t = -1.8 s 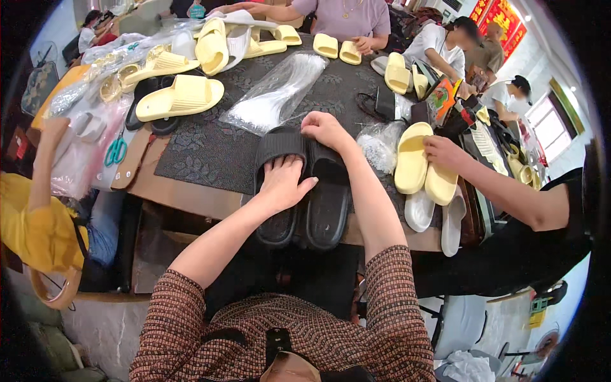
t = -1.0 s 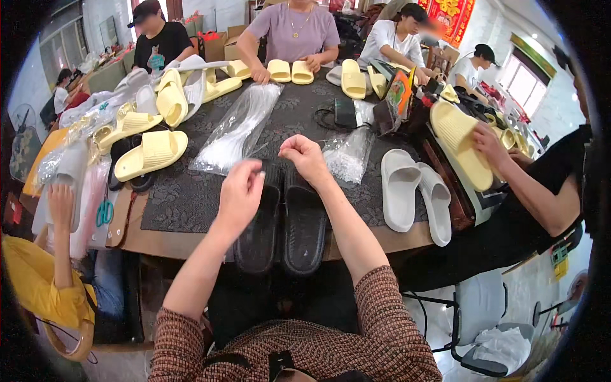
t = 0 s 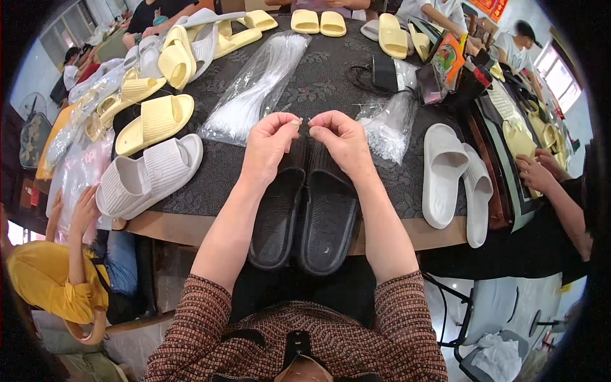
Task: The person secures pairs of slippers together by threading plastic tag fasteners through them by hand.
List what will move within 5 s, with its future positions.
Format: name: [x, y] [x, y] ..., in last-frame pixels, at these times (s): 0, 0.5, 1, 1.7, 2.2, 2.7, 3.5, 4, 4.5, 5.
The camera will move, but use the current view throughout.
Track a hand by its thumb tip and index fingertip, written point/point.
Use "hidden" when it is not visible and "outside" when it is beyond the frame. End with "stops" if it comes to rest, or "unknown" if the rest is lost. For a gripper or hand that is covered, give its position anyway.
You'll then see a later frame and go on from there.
black slipper (left foot, first pair): [277, 205] [277, 205] [277, 205] [277, 205] [277, 205] [277, 205] [422, 173] [439, 162] stops
black slipper (right foot, first pair): [327, 208] [327, 208] [327, 208] [327, 208] [327, 208] [327, 208] [475, 143] [486, 172] stops
light gray slipper (left foot): [129, 185] [129, 185] [129, 185] [129, 185] [129, 185] [129, 185] [133, 176] [163, 166] [201, 183] [232, 192]
light gray slipper (right foot): [172, 165] [172, 165] [172, 165] [172, 165] [172, 165] [172, 165] [174, 158] [223, 152] [316, 191] [360, 203]
thin plastic tag fastener: [305, 122] [304, 126] [305, 126] [307, 131] [311, 128] [295, 136] hidden hidden hidden hidden
left hand: [297, 122]/[299, 122] [298, 125]/[301, 123] [297, 125]/[301, 124] [302, 131]/[304, 132] [308, 129]/[310, 126] [124, 190]/[108, 182] [107, 196]/[113, 196] [116, 198]/[124, 191] [123, 201]/[128, 197] [189, 127]/[198, 120]
right hand: [313, 131]/[312, 126] [310, 134]/[309, 129] [310, 134]/[310, 129] [311, 134]/[311, 132] [319, 129]/[316, 125] [321, 189]/[313, 174] [443, 143]/[443, 142] [414, 150]/[410, 134] [374, 179]/[363, 168] [374, 110]/[372, 114]

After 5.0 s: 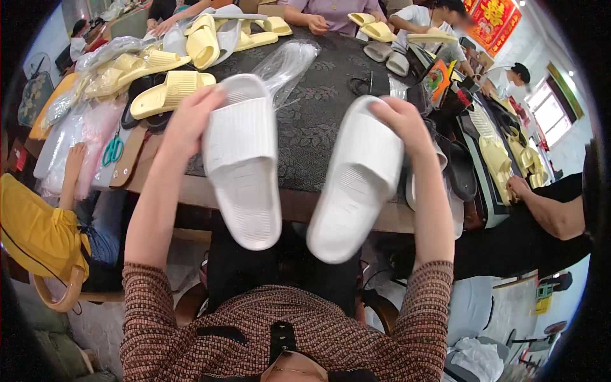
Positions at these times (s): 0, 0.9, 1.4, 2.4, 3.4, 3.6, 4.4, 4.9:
light gray slipper (left foot): [242, 162] [272, 163] [270, 160] [283, 164] stops
light gray slipper (right foot): [356, 179] [331, 172] stops
thin plastic tag fastener: hidden hidden [380, 147] [316, 199] [271, 242] [268, 243] [292, 193] [305, 184]
left hand: [223, 93]/[228, 91] [294, 227]/[307, 204] [297, 229]/[305, 209] [305, 207]/[315, 199] [257, 182]/[259, 180] [260, 184]/[266, 183] [273, 174]/[270, 162] [283, 174]/[271, 155]
right hand: [373, 105]/[370, 111] [380, 154]/[379, 151] [386, 150]/[384, 142] [331, 194]/[327, 180] [310, 240]/[307, 232] [304, 241]/[302, 233] [318, 209]/[316, 202] [327, 194]/[327, 188]

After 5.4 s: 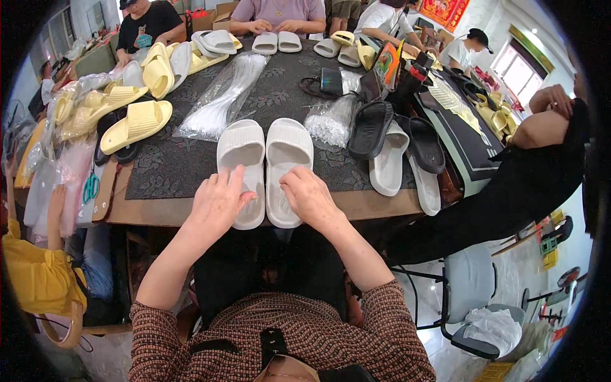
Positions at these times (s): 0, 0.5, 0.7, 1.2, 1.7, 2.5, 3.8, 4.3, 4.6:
light gray slipper (left foot): [242, 174] [242, 174] [242, 174] [242, 173] [230, 177] [236, 175] stops
light gray slipper (right foot): [289, 172] [289, 172] [289, 172] [289, 172] [278, 181] [281, 176] stops
thin plastic tag fastener: [264, 181] [268, 183] [265, 173] hidden hidden [272, 124] [259, 108] [274, 116] [272, 117]
left hand: [249, 195]/[239, 167] [258, 194]/[258, 189] [255, 188]/[253, 185] [262, 175]/[259, 173] [256, 174]/[250, 175] [256, 174]/[250, 173] [262, 176]/[258, 162] stops
right hand: [286, 186]/[286, 182] [283, 186]/[282, 180] [279, 182]/[277, 175] [297, 166]/[292, 158] [300, 148]/[297, 143] [272, 121]/[274, 115] [260, 104]/[262, 104] [272, 122]/[270, 122] [270, 123]/[268, 124]

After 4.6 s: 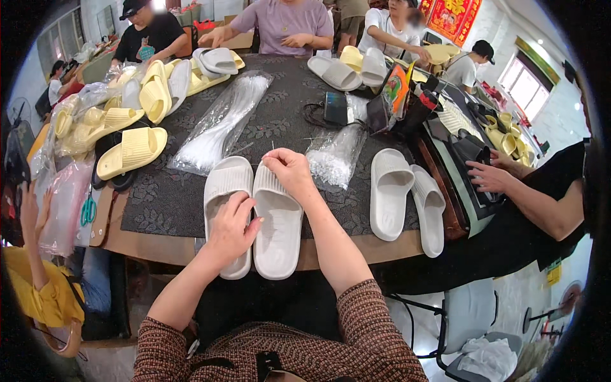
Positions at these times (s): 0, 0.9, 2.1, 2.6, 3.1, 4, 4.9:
left hand: [259, 221]/[254, 202] [253, 207]/[250, 192] [265, 153]/[270, 153] [264, 156]/[264, 155] [263, 157]/[264, 156] stops

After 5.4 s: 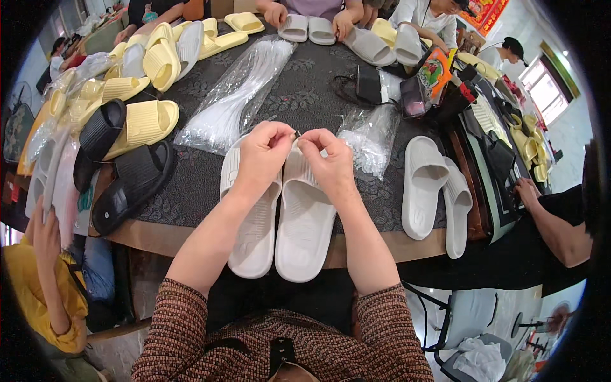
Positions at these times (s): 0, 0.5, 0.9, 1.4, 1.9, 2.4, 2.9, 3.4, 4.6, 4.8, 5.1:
light gray slipper (left foot): [252, 206] [252, 206] [252, 206] [252, 206] [252, 206] [252, 206] [252, 206] [252, 206] [452, 160] [443, 166] [434, 154]
light gray slipper (right foot): [305, 211] [305, 211] [305, 211] [305, 211] [305, 211] [305, 211] [305, 211] [305, 211] [473, 152] [468, 163] [466, 175]
thin plastic tag fastener: hidden hidden hidden hidden hidden hidden hidden hidden [226, 131] [224, 129] [111, 160]
left hand: [288, 138]/[290, 135] [291, 135]/[296, 134] [292, 137]/[296, 136] [292, 138]/[294, 139] [293, 143]/[296, 148] [292, 144]/[295, 146] [292, 142]/[295, 143] [214, 123]/[216, 110] [222, 137]/[224, 128] [223, 141]/[223, 132] [115, 170]/[110, 162]
right hand: [302, 142]/[304, 142] [302, 142]/[305, 143] [303, 142]/[306, 143] [303, 142]/[305, 143] [304, 146]/[306, 147] [304, 148]/[303, 147] [301, 144]/[302, 143] [283, 209]/[280, 191] [479, 145]/[475, 144] [472, 160]/[469, 157] [470, 164]/[467, 160]

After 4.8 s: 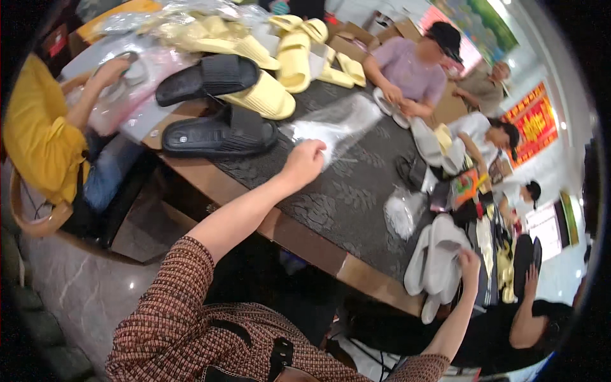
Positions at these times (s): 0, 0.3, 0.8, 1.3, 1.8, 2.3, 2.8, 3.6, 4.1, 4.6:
light gray slipper (left foot): [441, 250] [438, 240] [426, 235] [429, 237] [431, 239] [431, 239] hidden hidden hidden hidden
light gray slipper (right foot): [460, 253] [456, 261] [456, 267] [464, 271] [464, 271] [464, 271] hidden hidden hidden hidden
black slipper (left foot, second pair): [208, 79] [208, 79] [208, 84] [225, 128] [303, 174] [307, 190] [308, 208] [297, 213] stops
black slipper with size sticker: [220, 135] [220, 135] [222, 135] [287, 160] [347, 210] [342, 216] [349, 228] [353, 234] stops
thin plastic tag fastener: [325, 145] [233, 100] hidden hidden hidden [338, 192] [335, 209] [327, 215] [355, 177] [372, 177]
left hand: [319, 153]/[322, 147] [229, 111]/[231, 101] [227, 116]/[232, 103] [270, 124]/[273, 116] [342, 185]/[342, 175] [328, 181]/[331, 168] [339, 192]/[339, 173] [355, 167]/[354, 164] [343, 173]/[342, 170] [366, 174]/[367, 174]
right hand: [463, 253]/[462, 251] [460, 256]/[459, 253] [444, 244]/[443, 240] [422, 249]/[420, 244] [378, 233]/[385, 212] [380, 214]/[383, 203] [366, 178]/[363, 177] [363, 187]/[363, 184] [369, 182]/[369, 180] [371, 181]/[373, 176]

